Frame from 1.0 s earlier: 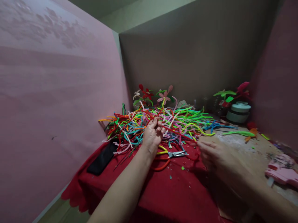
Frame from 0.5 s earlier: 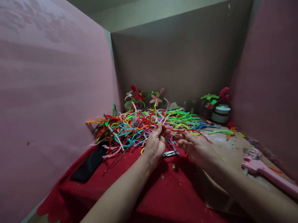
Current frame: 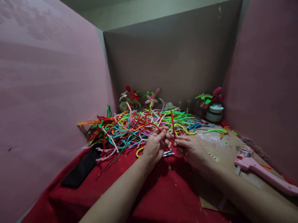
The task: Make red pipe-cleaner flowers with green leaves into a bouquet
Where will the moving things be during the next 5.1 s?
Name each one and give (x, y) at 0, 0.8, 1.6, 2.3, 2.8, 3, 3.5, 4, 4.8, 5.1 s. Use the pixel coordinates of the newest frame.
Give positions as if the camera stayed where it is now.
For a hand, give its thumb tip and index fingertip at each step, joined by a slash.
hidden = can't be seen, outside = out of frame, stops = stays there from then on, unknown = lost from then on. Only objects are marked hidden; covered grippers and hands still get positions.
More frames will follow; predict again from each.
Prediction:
red pipe cleaner: (173, 136) (168, 136) (169, 138) (175, 142) (170, 136) (169, 136) (170, 142) (169, 140) (172, 139) (181, 147)
left hand: (167, 130)/(168, 129) (166, 128)/(165, 133) (166, 129)/(167, 132) (172, 134)/(170, 130) (177, 140)/(172, 146) (176, 138)/(170, 144) (174, 138)/(168, 140) (177, 142)/(166, 144) (173, 143)/(176, 145) (172, 150)/(175, 155)
right hand: (175, 141)/(174, 140) (175, 143)/(175, 141) (175, 146)/(177, 145) (174, 149)/(175, 148) (172, 147)/(176, 153) (172, 147)/(176, 154) (174, 145)/(170, 151) (173, 148)/(172, 152) (175, 146)/(175, 149) (173, 150)/(174, 155)

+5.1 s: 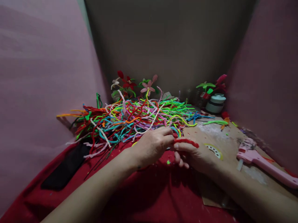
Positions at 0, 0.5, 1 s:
red pipe cleaner: (183, 141) (166, 152) (180, 136)
left hand: (173, 145)/(176, 150) (178, 142)/(170, 147) (182, 136)/(180, 140)
right hand: (173, 145)/(174, 150) (181, 150)/(179, 156) (182, 140)/(180, 148)

